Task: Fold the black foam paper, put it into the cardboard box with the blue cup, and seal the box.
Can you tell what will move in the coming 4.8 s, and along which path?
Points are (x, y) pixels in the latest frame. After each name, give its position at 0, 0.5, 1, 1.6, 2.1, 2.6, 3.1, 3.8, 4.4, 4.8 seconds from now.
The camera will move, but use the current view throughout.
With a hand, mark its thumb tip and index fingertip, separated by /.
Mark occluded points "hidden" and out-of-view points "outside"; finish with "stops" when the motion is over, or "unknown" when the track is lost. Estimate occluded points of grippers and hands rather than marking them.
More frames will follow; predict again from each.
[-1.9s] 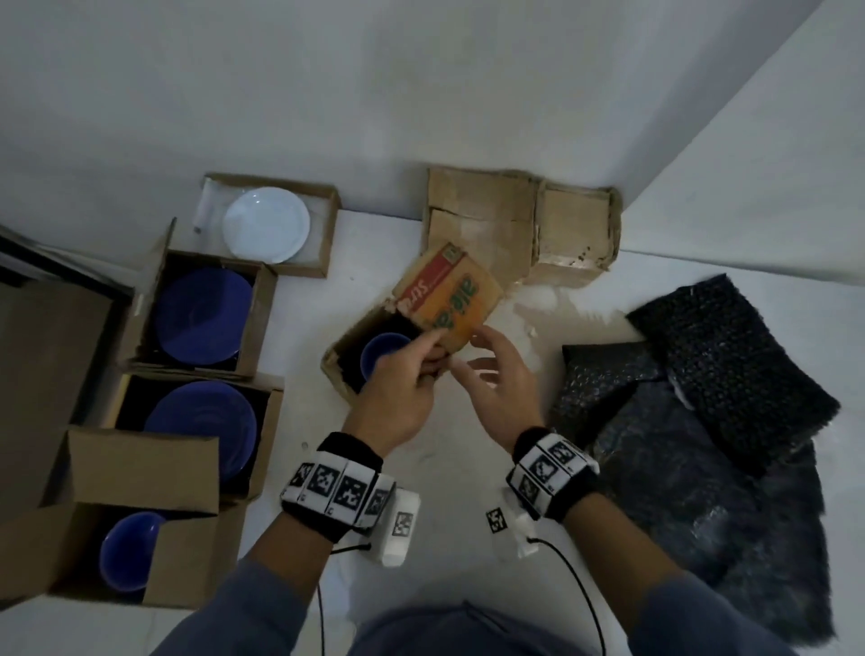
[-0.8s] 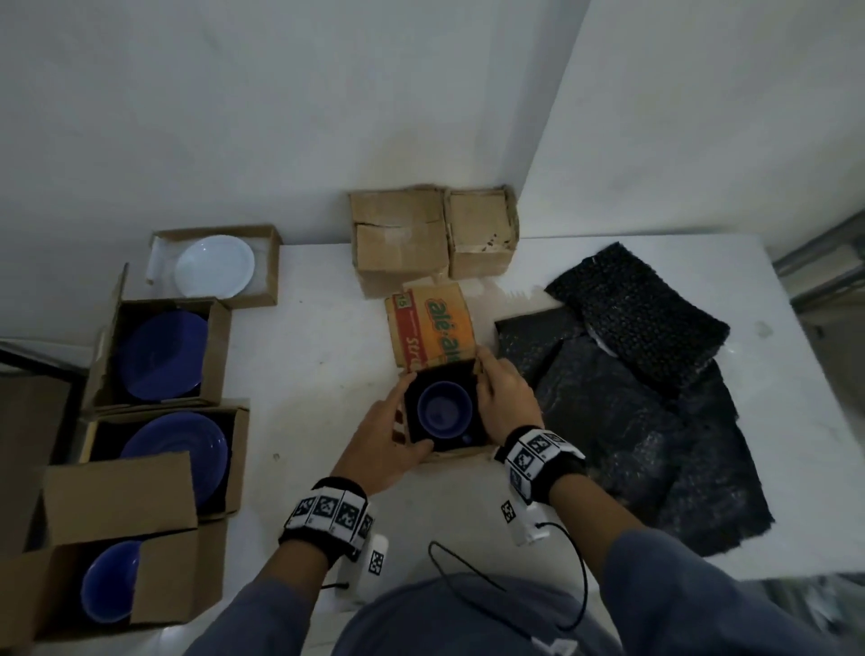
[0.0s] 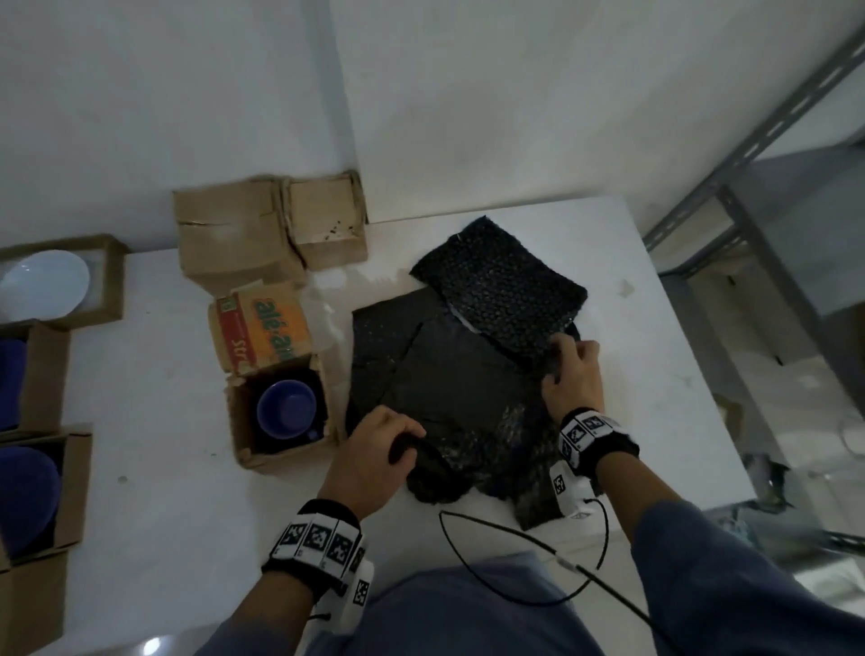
rectangular black foam sheet: (538, 480) (538, 480) (538, 480) (552, 419) (584, 422) (679, 375) (585, 306) (298, 456) (225, 388) (240, 390)
black bubble-textured sheet: (500, 287) (504, 257) (542, 260) (539, 275) stops
large irregular black foam sheet: (453, 399) (447, 380) (468, 337) (465, 359) (458, 379) (456, 368) stops
left hand: (412, 450)/(422, 436) (470, 410)/(463, 411) (458, 336)/(457, 348) (455, 341)/(446, 344) (498, 388)/(498, 377) (572, 377)/(577, 339) (491, 237)/(480, 234) (208, 430)/(206, 415) (225, 422)/(221, 395) (239, 428)/(229, 392)
right hand: (555, 380)/(553, 345) (569, 279)/(560, 293) (571, 335)/(565, 310) (565, 405)/(569, 383) (592, 388)/(596, 331) (606, 364)/(596, 377) (627, 284)/(623, 275) (383, 353)/(379, 345) (314, 366)/(314, 339) (314, 411)/(314, 385)

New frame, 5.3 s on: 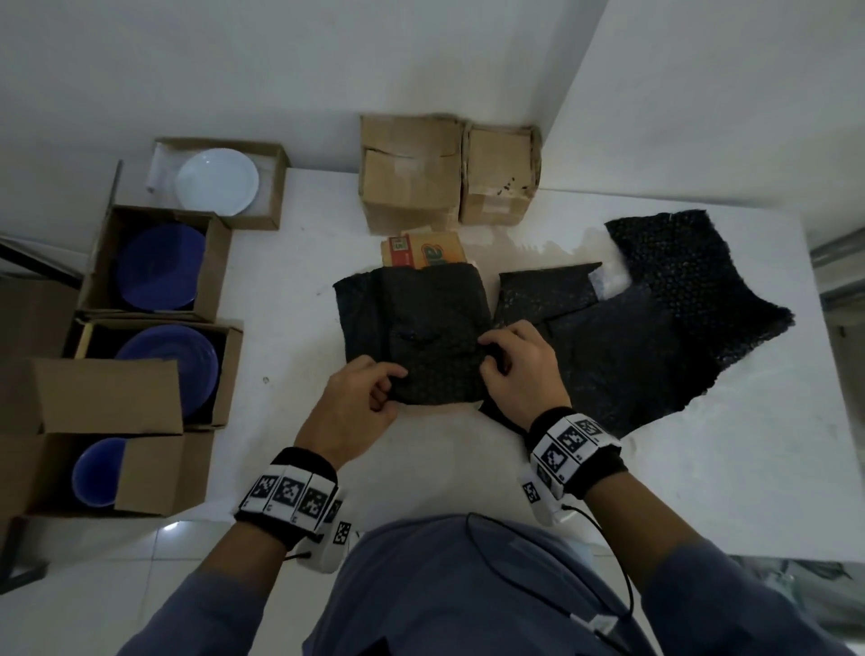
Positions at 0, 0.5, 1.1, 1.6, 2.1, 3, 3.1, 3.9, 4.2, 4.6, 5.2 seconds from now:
cardboard box with orange printed flap and blue cup: (423, 252) (423, 252) (360, 303) (356, 312) (356, 312) (343, 349) (354, 355) stops
rectangular black foam sheet: (422, 333) (427, 359) (427, 361) (431, 371) (441, 366) (442, 329) (439, 330) (440, 344) (440, 343) (441, 338) (437, 349)
left hand: (390, 407)/(405, 374) (408, 351)/(406, 361) (418, 396)/(414, 384) (427, 399)/(422, 409) (409, 366)/(420, 346) (421, 388)/(428, 348) (415, 383)/(427, 348) (422, 377)/(432, 352) (415, 376)/(436, 358) (421, 394)/(434, 350) (418, 384)/(426, 363)
right hand: (488, 357)/(482, 341) (475, 348)/(493, 353) (474, 331)/(458, 326) (446, 371)/(449, 363) (452, 391)/(462, 366) (451, 380)/(453, 354) (457, 380)/(457, 359) (453, 384)/(453, 374) (454, 385)/(450, 364) (447, 375)/(445, 372) (437, 367)/(442, 370)

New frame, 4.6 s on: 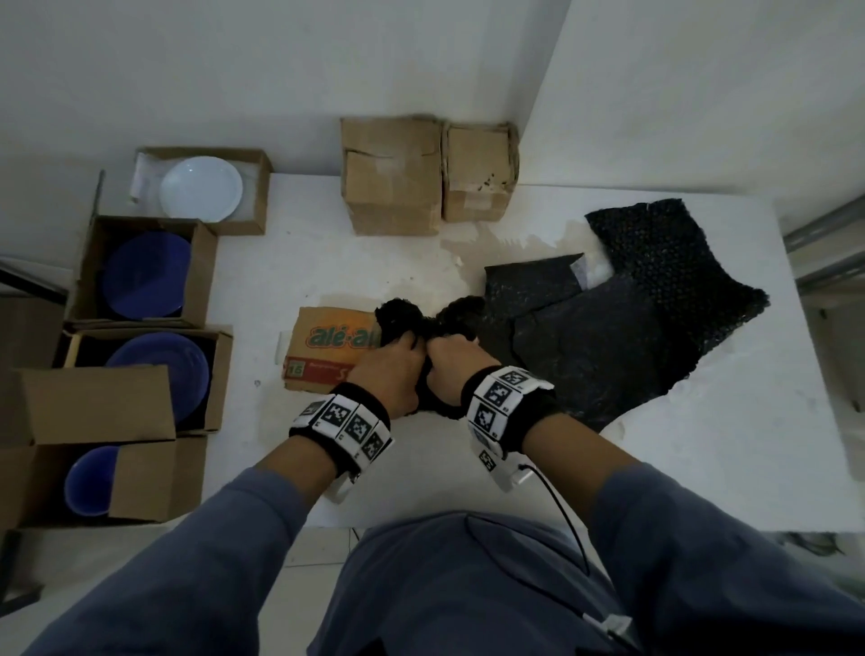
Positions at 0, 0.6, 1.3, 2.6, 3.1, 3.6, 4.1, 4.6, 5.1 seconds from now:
cardboard box with orange printed flap and blue cup: (338, 349) (338, 349) (338, 349) (338, 349) (338, 349) (338, 349) (423, 357) (421, 378) (464, 369)
rectangular black foam sheet: (428, 331) (426, 343) (432, 352) (428, 355) (429, 355) (430, 355) (432, 363) (420, 367) (421, 359)
left hand: (412, 387)/(422, 344) (408, 378)/(416, 358) (416, 372)/(425, 346) (412, 356)/(415, 348) (413, 357)/(413, 338) (419, 372)/(419, 332) (428, 410)/(440, 364) (409, 385)/(397, 368) (393, 382)/(404, 362)
right hand: (436, 367)/(434, 364) (426, 360)/(432, 363) (431, 361)/(436, 357) (427, 357)/(438, 358) (431, 362)/(446, 357) (429, 374)/(443, 360) (471, 324)/(465, 320) (459, 358)/(460, 330) (444, 394)/(442, 388)

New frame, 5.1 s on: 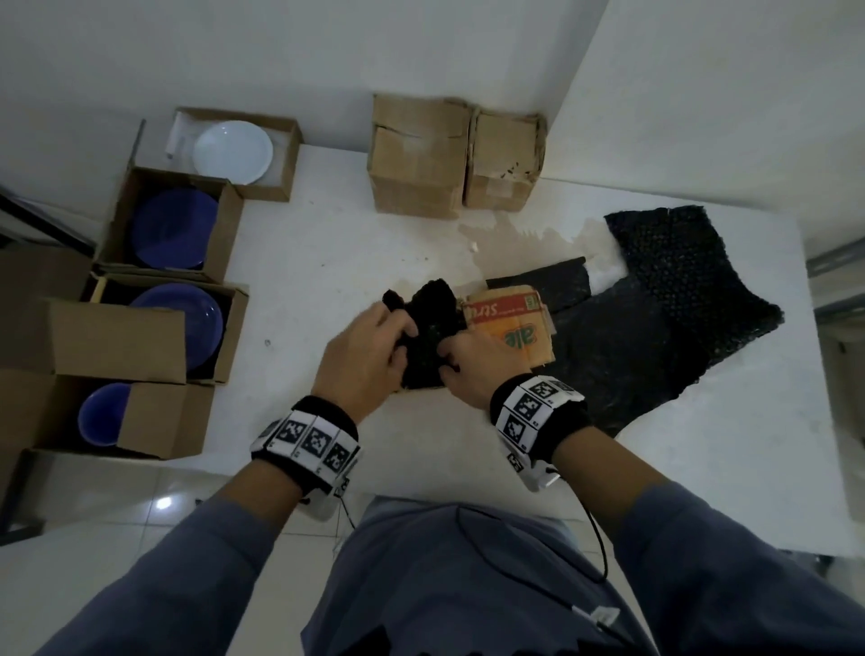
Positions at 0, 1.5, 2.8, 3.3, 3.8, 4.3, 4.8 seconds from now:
cardboard box with orange printed flap and blue cup: (466, 338) (454, 330) (454, 330) (454, 330) (454, 330) (446, 334) (446, 336)
rectangular black foam sheet: (426, 331) (422, 326) (421, 317) (419, 315) (422, 326) (427, 338) (429, 339)
left hand: (397, 350)/(409, 331) (420, 355)/(412, 327) (422, 353)/(419, 318) (426, 353)/(421, 316) (425, 367)/(413, 321) (405, 361)/(411, 321) (419, 380)/(414, 325)
right hand: (445, 368)/(444, 363) (433, 341)/(440, 339) (425, 336)/(427, 334) (429, 341)/(430, 338) (433, 347)/(440, 336) (436, 362)/(445, 346) (424, 378)/(447, 328)

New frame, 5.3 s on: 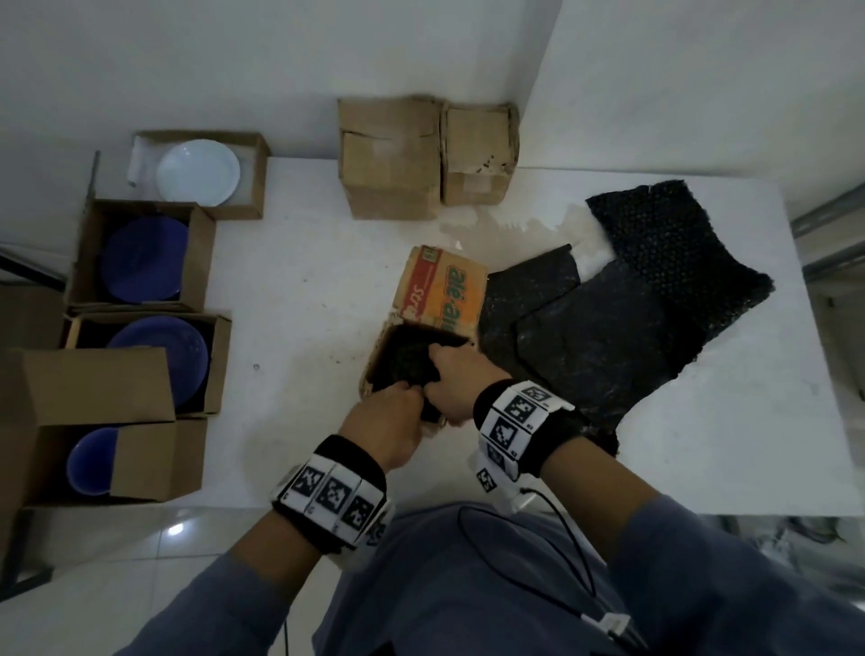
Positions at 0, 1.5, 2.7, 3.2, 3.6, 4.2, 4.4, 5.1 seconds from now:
cardboard box with orange printed flap and blue cup: (422, 354) (416, 362) (419, 387) (423, 394) (418, 390) (416, 385) (415, 385) (418, 369)
rectangular black foam sheet: (409, 358) (430, 375) (448, 406) hidden hidden hidden hidden hidden
left hand: (407, 412)/(414, 399) (402, 363)/(414, 349) (421, 393)/(422, 406) (426, 440)/(423, 442) (421, 446)/(395, 446) (417, 426)/(375, 441) (421, 424)/(355, 404) (430, 411)/(387, 367)
right hand: (430, 383)/(434, 370) (447, 309)/(456, 298) (461, 388)/(447, 367) (452, 410)/(442, 386) (438, 443)/(428, 388) (420, 430)/(425, 378) (417, 429)/(425, 378) (431, 421)/(424, 358)

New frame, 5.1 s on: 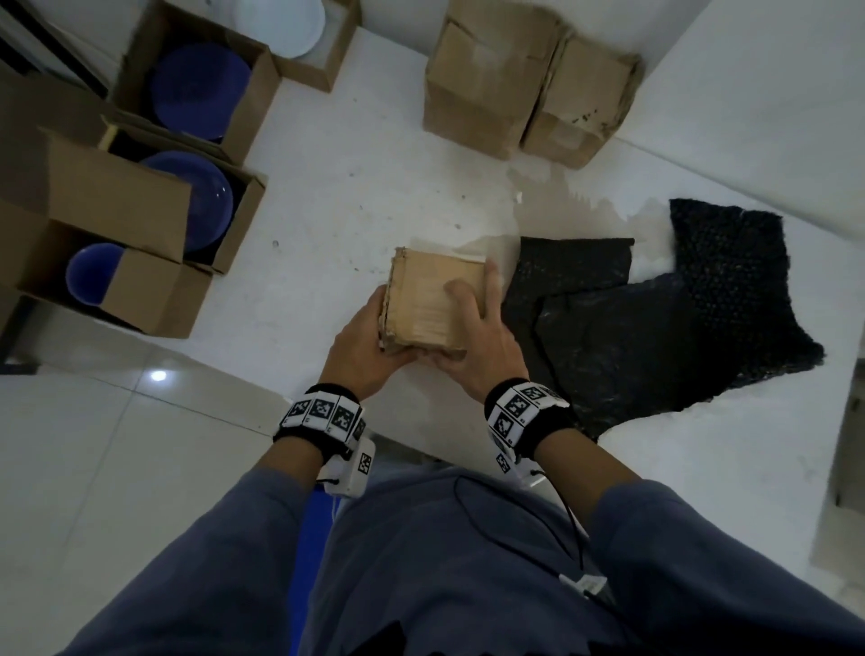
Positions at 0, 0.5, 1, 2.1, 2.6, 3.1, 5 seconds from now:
cardboard box with orange printed flap and blue cup: (435, 302) (447, 207) (469, 185) (633, 34) stops
left hand: (431, 348)/(404, 290) (405, 301)/(391, 260) (443, 241)/(441, 164) (556, 109)/(566, 79) (447, 261)/(456, 256) unknown
right hand: (428, 358)/(445, 294) (438, 264)/(455, 203) (465, 241)/(502, 200) (620, 90)/(649, 85) (528, 272)/(533, 266) unknown

